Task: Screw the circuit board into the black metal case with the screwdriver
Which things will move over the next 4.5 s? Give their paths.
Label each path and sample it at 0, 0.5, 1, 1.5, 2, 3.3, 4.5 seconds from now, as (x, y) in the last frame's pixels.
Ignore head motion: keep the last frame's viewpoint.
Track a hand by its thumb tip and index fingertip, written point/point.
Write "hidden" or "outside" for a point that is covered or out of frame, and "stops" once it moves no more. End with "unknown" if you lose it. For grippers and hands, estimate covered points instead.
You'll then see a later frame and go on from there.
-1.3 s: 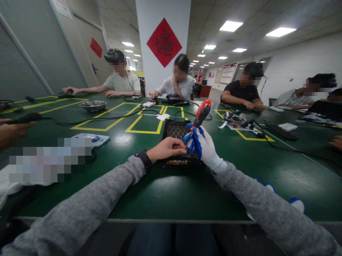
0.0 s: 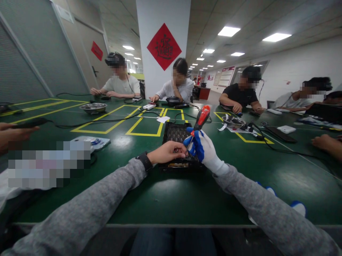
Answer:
red and black screwdriver: (198, 126) (196, 126) (199, 127) (199, 125) (207, 129) stops
left hand: (187, 157)/(186, 157) (187, 156)/(187, 157) (187, 156)/(186, 156) (187, 156)/(186, 155) (180, 138)/(176, 143) (180, 147)/(179, 147) (179, 145)/(176, 149)

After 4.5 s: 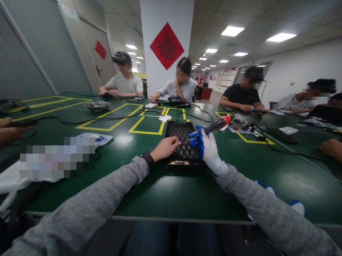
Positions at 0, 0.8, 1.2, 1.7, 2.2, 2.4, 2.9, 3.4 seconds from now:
left hand: (180, 142)/(178, 147) (181, 143)/(178, 149) (181, 143)/(177, 148) (189, 148)/(189, 154) (189, 150)/(189, 159) stops

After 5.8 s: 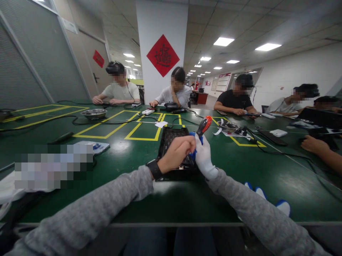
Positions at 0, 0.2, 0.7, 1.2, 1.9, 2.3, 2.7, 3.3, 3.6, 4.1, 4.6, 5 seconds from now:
red and black screwdriver: (200, 132) (198, 132) (196, 133) (195, 133) (196, 133) (196, 134) (193, 131) (189, 130) stops
left hand: (191, 147)/(194, 158) (180, 147)/(184, 148) (181, 151)/(179, 156) (181, 149)/(183, 159) (182, 151)/(183, 162) (185, 158)/(183, 159) (184, 160)/(183, 160) stops
right hand: (197, 136)/(193, 135) (196, 136)/(191, 134) (194, 136)/(189, 135) (192, 136)/(188, 138) (193, 137)/(189, 138) (194, 136)/(190, 137) (192, 136)/(187, 134) (189, 138)/(184, 135) stops

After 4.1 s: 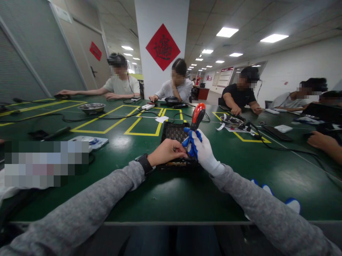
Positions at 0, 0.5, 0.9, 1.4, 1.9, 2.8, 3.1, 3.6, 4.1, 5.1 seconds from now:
left hand: (188, 157)/(186, 156) (188, 158)/(186, 157) (188, 157)/(186, 156) (188, 157)/(185, 155) (188, 155)/(185, 155) (188, 155)/(185, 155) (188, 155)/(186, 156) (187, 152)/(185, 155) (182, 141)/(179, 154) (182, 140)/(185, 156)

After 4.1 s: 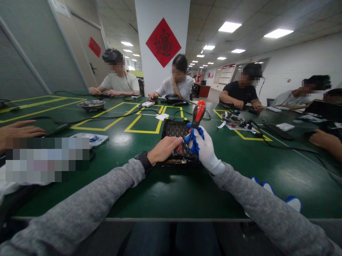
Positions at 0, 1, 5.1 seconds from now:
left hand: (182, 138)/(179, 151) (182, 137)/(185, 153) (156, 137)/(155, 131)
right hand: (195, 129)/(191, 126) (196, 129)/(191, 127) (268, 144)/(272, 142)

